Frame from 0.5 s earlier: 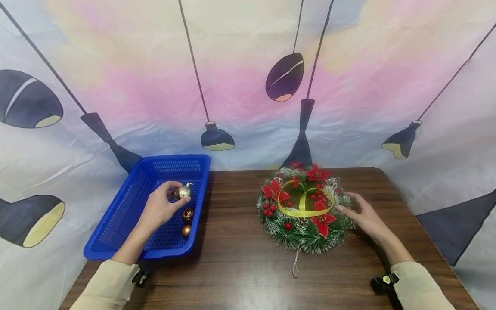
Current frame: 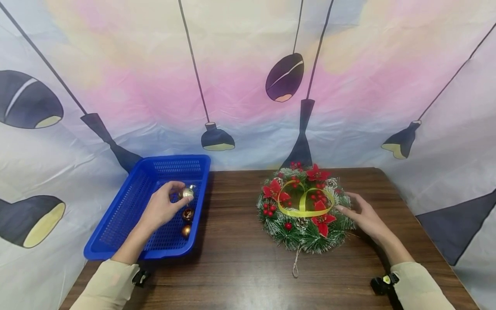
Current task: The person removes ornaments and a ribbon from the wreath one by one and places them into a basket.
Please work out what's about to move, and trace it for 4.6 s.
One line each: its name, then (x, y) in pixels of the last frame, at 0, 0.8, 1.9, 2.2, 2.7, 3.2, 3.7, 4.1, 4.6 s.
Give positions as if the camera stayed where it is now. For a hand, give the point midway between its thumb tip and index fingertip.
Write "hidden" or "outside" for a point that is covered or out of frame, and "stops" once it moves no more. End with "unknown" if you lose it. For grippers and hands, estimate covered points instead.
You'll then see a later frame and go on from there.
silver ball ornament: (188, 194) (192, 181) stops
left hand: (180, 191) (213, 189) (277, 200) (283, 204) (283, 211) (287, 213) (284, 217) (280, 211) (272, 205)

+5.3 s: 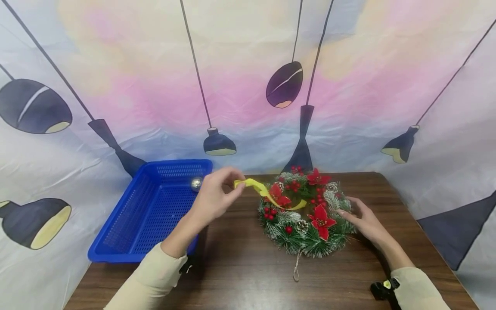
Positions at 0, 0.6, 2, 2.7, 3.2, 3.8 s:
yellow ribbon: (269, 196) (238, 185) (147, 170) (177, 196) (184, 209) (178, 210)
left hand: (238, 183) (193, 157) (101, 138) (152, 170) (162, 185) (164, 186)

